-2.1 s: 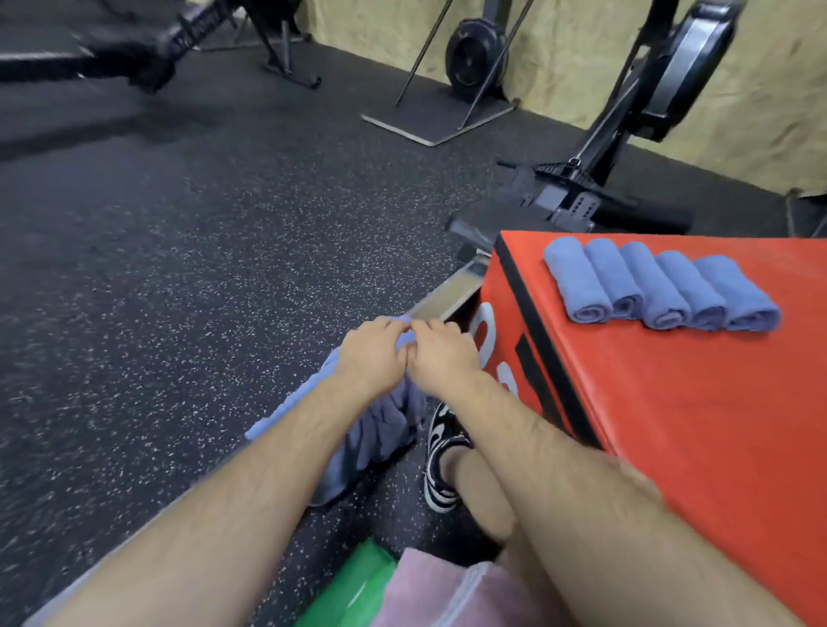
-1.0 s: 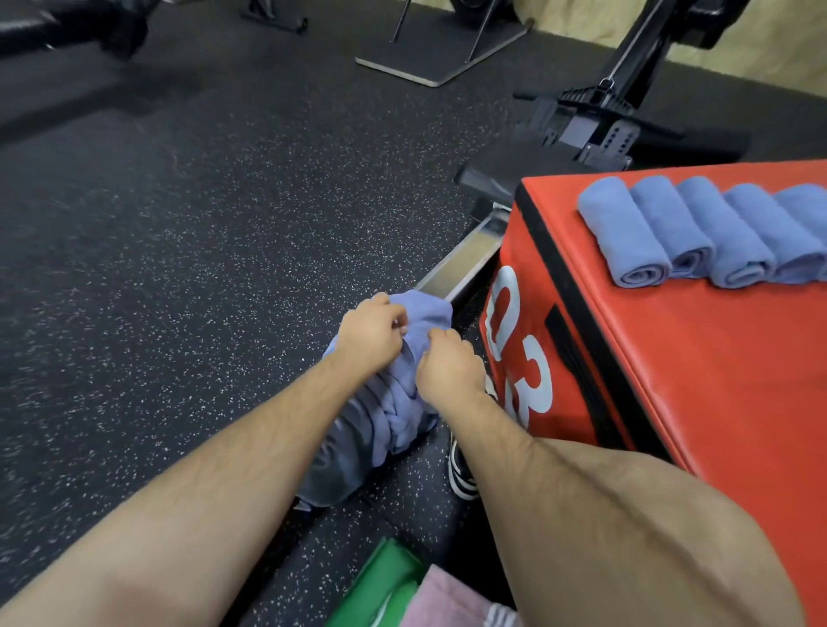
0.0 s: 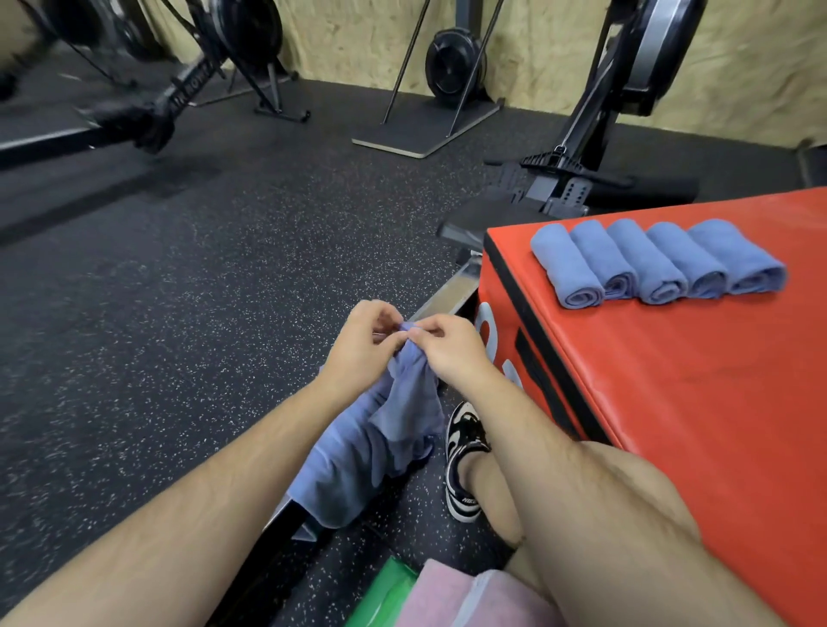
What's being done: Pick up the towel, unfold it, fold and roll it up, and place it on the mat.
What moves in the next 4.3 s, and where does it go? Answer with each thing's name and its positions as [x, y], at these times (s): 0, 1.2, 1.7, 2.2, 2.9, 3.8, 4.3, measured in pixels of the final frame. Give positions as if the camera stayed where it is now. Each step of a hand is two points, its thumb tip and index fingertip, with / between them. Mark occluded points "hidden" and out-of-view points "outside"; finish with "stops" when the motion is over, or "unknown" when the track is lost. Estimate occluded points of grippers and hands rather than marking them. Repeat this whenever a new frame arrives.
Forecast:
blue towel: [408, 392] outside outside outside outside hidden hidden
left hand: [404, 334]/[400, 324] outside [726, 425]/[716, 424] [773, 386]/[763, 386] outside outside outside
right hand: [412, 330]/[410, 331] outside outside outside outside unknown

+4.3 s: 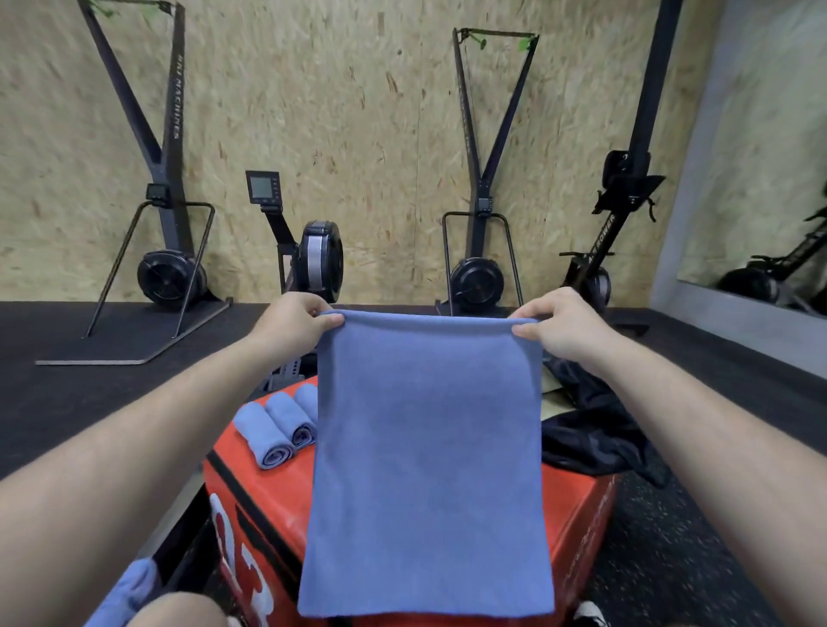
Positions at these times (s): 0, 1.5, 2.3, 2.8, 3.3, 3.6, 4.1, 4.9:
blue towel: [428, 459] [423, 494] [428, 569] [426, 563] [424, 553] [423, 552] [420, 511] [435, 392]
left hand: [338, 314]/[333, 325] [394, 539]/[389, 513] [390, 464]/[388, 456] [362, 459]/[360, 458] [365, 442]/[360, 441] [363, 446]/[357, 446] [356, 414]/[357, 412] [355, 373]/[356, 373]
right hand: [518, 328]/[509, 329] [458, 540]/[461, 508] [447, 464]/[444, 452] [464, 458]/[472, 459] [476, 448]/[477, 449] [478, 446]/[477, 448] [490, 415]/[486, 410] [521, 385]/[514, 383]

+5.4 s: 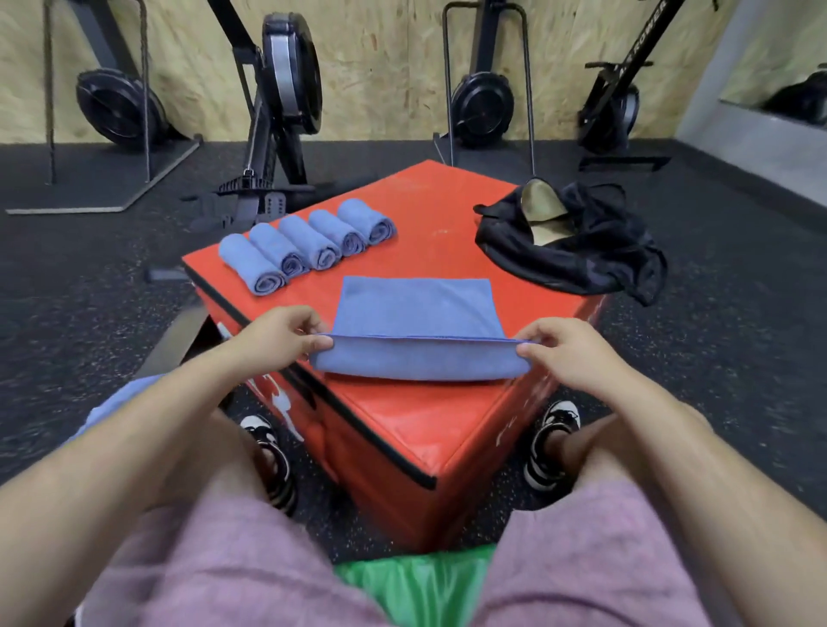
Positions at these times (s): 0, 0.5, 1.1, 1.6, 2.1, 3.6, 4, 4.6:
left hand: [328, 343]/[321, 340] [333, 294]/[331, 296] [349, 293]/[348, 294] [416, 311]/[417, 298] [377, 304]/[370, 285] [418, 392]/[418, 373] [411, 370]/[407, 364] [385, 365]/[387, 358]
right hand: [522, 351]/[517, 348] [508, 304]/[502, 304] [492, 296]/[486, 298] [423, 313]/[425, 291] [465, 306]/[470, 288] [440, 381]/[438, 371] [456, 377]/[449, 364] [469, 375]/[462, 366]

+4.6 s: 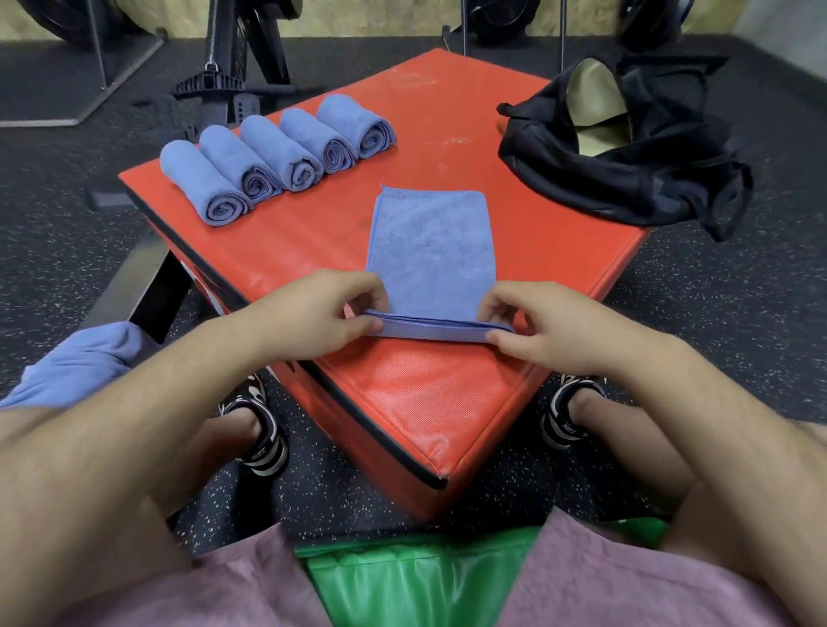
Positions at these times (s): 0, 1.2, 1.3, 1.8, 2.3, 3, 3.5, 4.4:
blue towel: [432, 266] [431, 269] [431, 268] [431, 263] [432, 275] [436, 280] [437, 270] [451, 262]
left hand: [378, 324]/[379, 316] [377, 308]/[380, 289] [377, 300]/[381, 291] [386, 317]/[381, 293] [385, 283]/[374, 279] [394, 298]/[388, 278] [400, 281]/[400, 263] [429, 284]/[437, 239]
right hand: [493, 339]/[484, 327] [498, 317]/[487, 301] [497, 308]/[489, 297] [492, 315]/[477, 285] [497, 292]/[489, 284] [487, 312]/[490, 283] [484, 282]/[476, 265] [481, 252]/[463, 233]

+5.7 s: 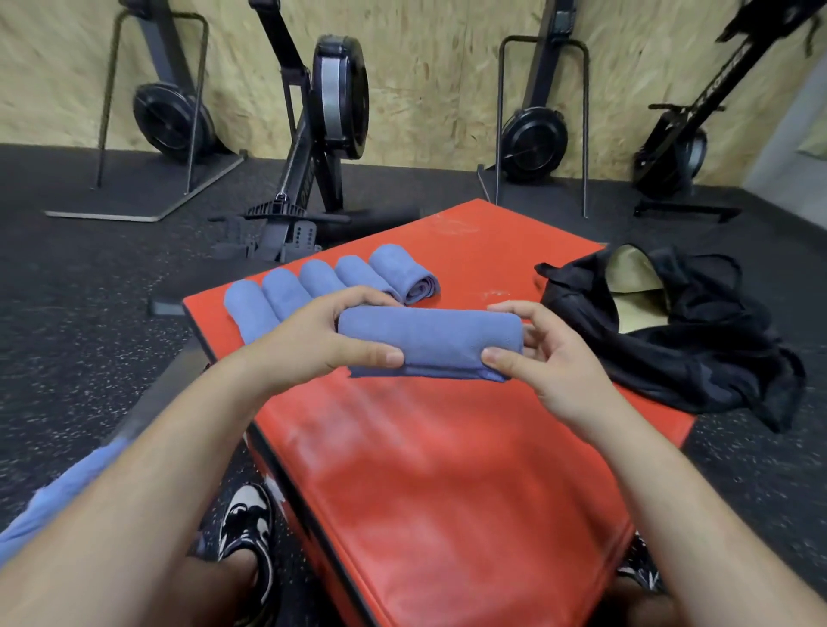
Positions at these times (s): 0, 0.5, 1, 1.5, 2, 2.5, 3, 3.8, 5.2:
blue towel: [432, 343] [381, 326] [311, 266] [263, 281] [256, 282] [272, 294] stops
blue towel: hidden hidden [32, 543] [32, 543] [32, 543] [32, 543] [34, 564] [3, 615] [389, 362]
left hand: [403, 364]/[406, 322] [384, 352]/[372, 286] [283, 295]/[275, 243] [253, 317]/[251, 303] [221, 317]/[220, 280] [39, 470]/[41, 432] [14, 611]/[20, 588] outside [301, 200]/[276, 204]
right hand: [486, 359]/[491, 318] [406, 348]/[407, 312] [287, 292]/[306, 237] [256, 289]/[261, 288] [240, 289]/[262, 275] [63, 430]/[73, 393] [57, 575]/[74, 535] [1, 534]/[4, 539] [421, 87]/[402, 46]

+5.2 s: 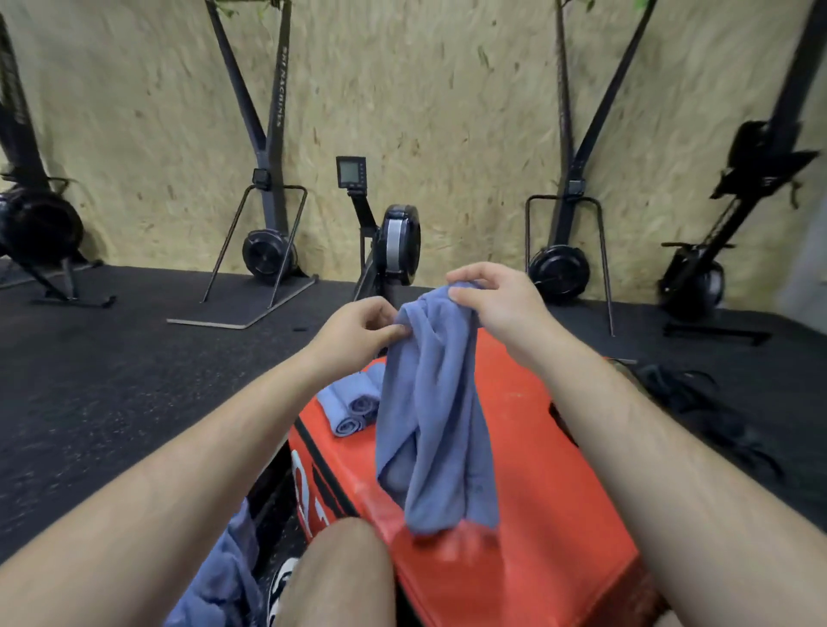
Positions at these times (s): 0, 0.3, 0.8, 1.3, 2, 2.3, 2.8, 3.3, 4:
blue towel: [435, 411] [493, 418] [491, 448] [490, 451] [491, 459] [482, 452] [482, 472] [488, 449] [500, 340]
left hand: [401, 332]/[392, 333] [433, 332]/[432, 336] [483, 393]/[477, 383] [464, 379]/[458, 381] [478, 405]/[484, 412] [430, 372]/[426, 385] [426, 400]/[427, 396] [420, 372]/[426, 375] [414, 243]/[422, 231]
right hand: [454, 294]/[447, 283] [527, 328]/[522, 322] [512, 383]/[509, 395] [524, 391]/[533, 397] [508, 393]/[505, 399] [549, 398]/[542, 390] [524, 464]/[518, 449] [554, 412]/[549, 403] [616, 282]/[594, 251]

